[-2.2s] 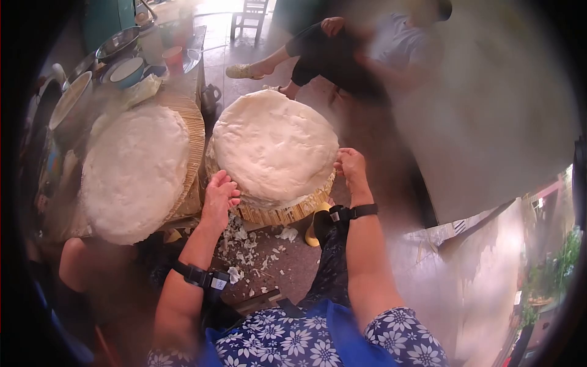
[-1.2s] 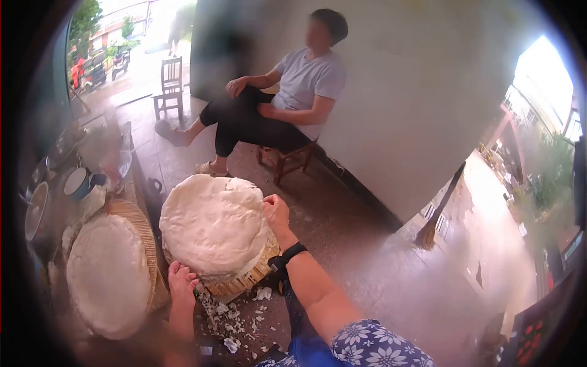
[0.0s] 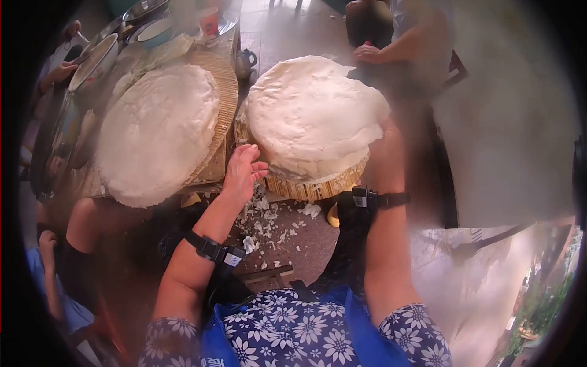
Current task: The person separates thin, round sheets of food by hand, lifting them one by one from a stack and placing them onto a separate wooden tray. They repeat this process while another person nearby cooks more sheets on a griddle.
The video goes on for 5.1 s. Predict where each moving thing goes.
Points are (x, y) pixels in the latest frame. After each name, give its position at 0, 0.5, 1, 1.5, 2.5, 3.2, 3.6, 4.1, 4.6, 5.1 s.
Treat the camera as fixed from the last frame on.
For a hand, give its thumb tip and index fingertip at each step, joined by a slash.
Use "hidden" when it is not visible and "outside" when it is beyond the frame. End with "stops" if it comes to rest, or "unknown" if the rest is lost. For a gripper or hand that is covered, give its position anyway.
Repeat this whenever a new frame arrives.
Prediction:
torn round white food sheet: (314, 110) (312, 112) (318, 108) (208, 95) (134, 141) (149, 132) (151, 130) (152, 130) (156, 122) (156, 122)
left hand: (253, 147)/(253, 146) (257, 129)/(258, 129) (274, 134)/(271, 113) (163, 158)/(152, 121) (106, 186)/(106, 180) (108, 186)/(104, 179) (108, 189)/(104, 180) (102, 179)/(90, 167) (201, 71)/(194, 59) (214, 60)/(208, 50)
right hand: (374, 119)/(375, 106) (377, 123)/(378, 112) (389, 114)/(389, 109) (334, 75)/(331, 68) (237, 98)/(241, 87) (346, 133)/(344, 126) (353, 133)/(349, 127) (362, 139)/(358, 133) (353, 148)/(348, 142) (349, 150)/(345, 144)

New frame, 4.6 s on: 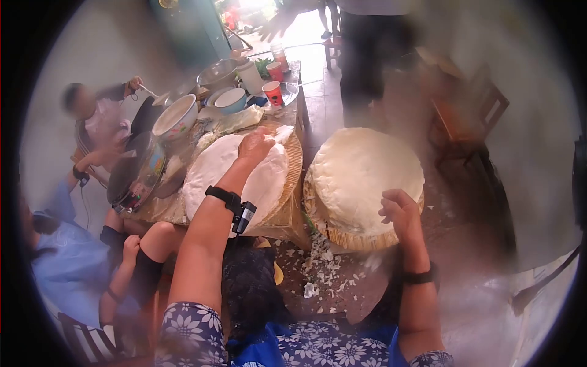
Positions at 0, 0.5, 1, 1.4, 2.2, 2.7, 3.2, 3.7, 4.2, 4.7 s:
small white scrap of food sheet: (283, 134) (285, 132) (280, 126) (251, 119) (247, 153) (257, 143) stops
left hand: (272, 142)/(266, 132) (282, 132)/(276, 123) (283, 128)/(279, 123) (259, 129)/(259, 130) (238, 149)/(239, 149) (241, 131)/(247, 123) (244, 152)/(249, 139) (321, 225)/(320, 211) (322, 207)/(319, 198) (321, 204)/(320, 198)
right hand: (387, 201)/(384, 196) (383, 203)/(381, 198) (377, 204)/(376, 199) (374, 206)/(373, 201) (372, 207)/(370, 203) (365, 209)/(365, 204) (369, 207)/(368, 203) (413, 198)/(411, 195) (420, 194)/(419, 191) (414, 187)/(416, 181)

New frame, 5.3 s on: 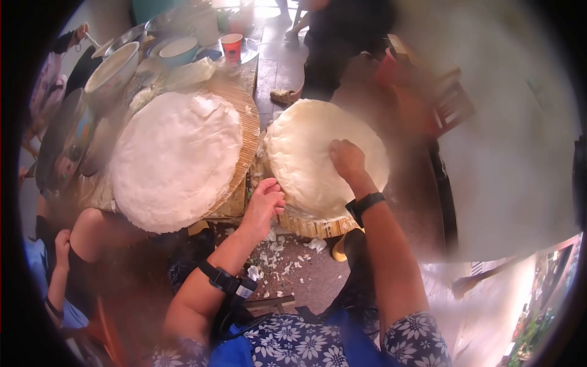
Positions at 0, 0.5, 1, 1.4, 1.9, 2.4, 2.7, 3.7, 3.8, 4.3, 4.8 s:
whole round white food sheet: (326, 154) (326, 154) (326, 154) (327, 156) (328, 157) (327, 156) (328, 156) (165, 158) stops
left hand: (281, 194)/(277, 181) (279, 194)/(274, 182) (279, 196)/(273, 182) (285, 193)/(278, 173) (288, 196)/(281, 176) (289, 195)/(281, 177) (287, 196)/(279, 177) (127, 211)/(122, 194) (110, 220)/(106, 206) (112, 214)/(111, 202) (111, 189)/(110, 184)
right hand: (334, 151)/(334, 150) (327, 192)/(326, 192) (339, 208)/(332, 206) (381, 182)/(385, 174) (382, 184)/(386, 179) (378, 187)/(386, 178) (379, 186)/(388, 176) (251, 191)/(246, 188) (237, 192)/(232, 188) (217, 196)/(216, 193) (222, 192)/(221, 189)

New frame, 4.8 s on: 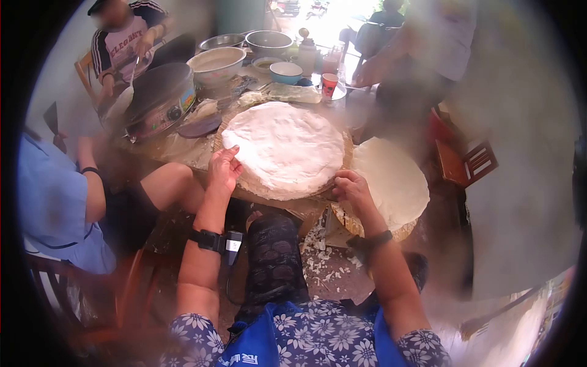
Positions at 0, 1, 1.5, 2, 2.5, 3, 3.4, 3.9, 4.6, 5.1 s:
whole round white food sheet: (283, 147) (295, 145) (358, 155) (404, 168) (394, 179) stops
left hand: (235, 150)/(231, 147) (253, 145)/(250, 134) (333, 151)/(329, 133) (377, 183)/(377, 179) (367, 191)/(366, 192) (366, 195)/(358, 191) (366, 197)/(353, 186) stops
right hand: (339, 177)/(336, 176) (349, 158)/(347, 151) (406, 174)/(405, 166) (439, 192)/(438, 186) (429, 198)/(428, 193) (425, 202)/(430, 200) stops

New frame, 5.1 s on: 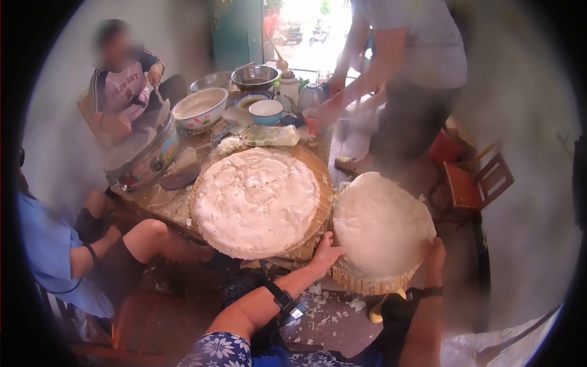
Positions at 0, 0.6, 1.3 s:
right hand: (426, 242)/(433, 238) (429, 239)/(437, 234) (392, 236)/(396, 224)

